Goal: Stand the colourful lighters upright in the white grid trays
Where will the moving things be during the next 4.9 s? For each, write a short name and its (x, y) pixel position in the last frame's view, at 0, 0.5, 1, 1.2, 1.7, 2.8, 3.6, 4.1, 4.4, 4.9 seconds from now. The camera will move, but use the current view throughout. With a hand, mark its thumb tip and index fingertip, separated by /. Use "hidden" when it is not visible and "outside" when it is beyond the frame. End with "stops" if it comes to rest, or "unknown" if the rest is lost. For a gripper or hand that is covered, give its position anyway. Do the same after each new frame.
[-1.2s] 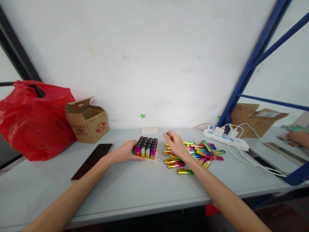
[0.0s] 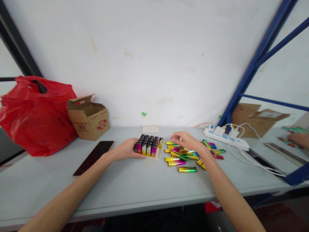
green-gold lighter: (180, 156) (181, 154) (174, 130) (173, 134) (173, 134) (160, 146) stops
green-gold lighter: (172, 143) (172, 143) (172, 143) (172, 143) (172, 143) (172, 143) (172, 143) (172, 143) (172, 142) (176, 129)
right hand: (171, 141)/(170, 141) (179, 160)/(181, 156) (173, 131)/(173, 128) (171, 128)/(171, 134) (167, 131)/(172, 140) (159, 145)/(158, 143) (179, 141)/(178, 141) (178, 143)/(176, 143) (176, 144)/(175, 144) (178, 124)/(178, 127)

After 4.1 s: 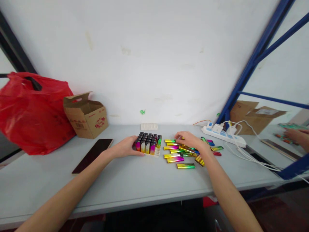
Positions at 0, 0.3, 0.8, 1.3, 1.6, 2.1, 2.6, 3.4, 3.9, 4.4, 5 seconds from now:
green-gold lighter: (171, 140) (170, 139) (175, 127) (171, 131) (170, 135) (164, 143) (159, 145) stops
silver-gold lighter: hidden hidden hidden hidden hidden hidden hidden (171, 144) (174, 130) (168, 133) (169, 133)
right hand: (176, 141)/(175, 140) (174, 141)/(174, 141) (176, 122)/(176, 124) (165, 128)/(169, 137) (163, 132)/(170, 140) (160, 138)/(162, 140) (156, 147)/(159, 146) (173, 146)/(172, 145) (172, 127)/(173, 130) (163, 131)/(169, 140) (164, 132)/(164, 135)

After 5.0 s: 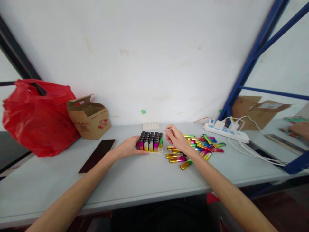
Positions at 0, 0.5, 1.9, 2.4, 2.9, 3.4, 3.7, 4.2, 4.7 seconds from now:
silver-gold lighter: (170, 131) (161, 142) (161, 144) (161, 144) (161, 144) (161, 144) (161, 144) (161, 144) hidden
silver-gold lighter: hidden hidden (183, 144) (180, 132) (174, 128) (172, 130) (170, 135) (170, 136) (160, 146)
right hand: (165, 130)/(165, 133) (160, 139)/(160, 139) (182, 151)/(181, 149) (180, 124)/(177, 123) (172, 131)/(171, 127) (164, 132)/(169, 133) (168, 127)/(171, 139) (168, 127)/(164, 138) (160, 141)/(161, 140)

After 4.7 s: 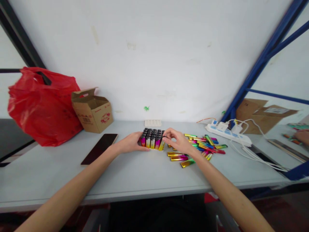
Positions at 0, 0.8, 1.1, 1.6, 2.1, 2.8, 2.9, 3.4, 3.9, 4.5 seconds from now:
white grid tray: (153, 146) (153, 146) (153, 145) (154, 132) (158, 130) stops
white grid tray: (153, 122) (153, 122) (152, 124) (164, 132) (154, 154) (163, 146) (162, 146) (161, 147) stops
silver-gold lighter: (162, 143) (166, 127) (166, 127) (166, 127) (166, 127) (166, 127) (166, 127) hidden hidden hidden
magenta-gold lighter: (174, 144) (174, 144) (174, 144) (174, 144) (174, 144) (173, 123) (172, 123) (171, 131) (166, 132) (156, 138)
left hand: (150, 150)/(149, 139) (150, 150)/(148, 139) (150, 150)/(147, 139) (153, 138)/(147, 135) (147, 148)/(143, 138) (158, 155)/(158, 142) (158, 156)/(158, 142) (155, 158)/(154, 144) stops
right hand: (163, 139)/(163, 137) (164, 127)/(163, 129) (158, 127)/(157, 127) (177, 139)/(175, 139) (174, 143)/(169, 142) (174, 119)/(174, 117) (173, 117)/(171, 117) (164, 128)/(168, 137) (161, 130)/(163, 136) (154, 136)/(158, 139)

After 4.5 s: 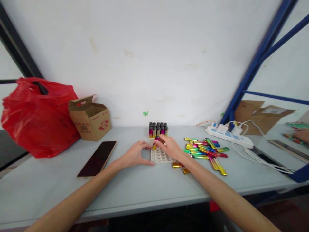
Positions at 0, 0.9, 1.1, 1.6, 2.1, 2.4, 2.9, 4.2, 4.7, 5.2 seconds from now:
green-gold lighter: (191, 139) (187, 132) (182, 128) (171, 135) (167, 141) (167, 141) (160, 146) (156, 145) stops
right hand: (154, 142)/(159, 145) (185, 134)/(183, 134) (177, 128)/(177, 126) (167, 130)/(166, 135) (164, 133)/(168, 144) (164, 132)/(166, 144) (158, 140)/(160, 144) (153, 144)/(154, 145) stops

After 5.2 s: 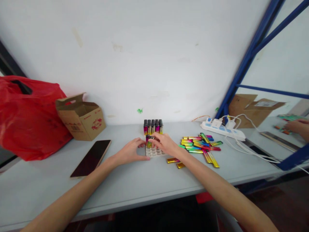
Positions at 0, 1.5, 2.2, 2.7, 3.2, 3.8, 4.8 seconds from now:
green-gold lighter: hidden (170, 121) (162, 136) (159, 136) (149, 145) stops
right hand: (148, 141)/(150, 143) (164, 119)/(167, 126) (155, 134)/(162, 141) (153, 136)/(154, 139) (151, 143)/(150, 142) (182, 128)/(180, 130) (208, 138)/(208, 137)

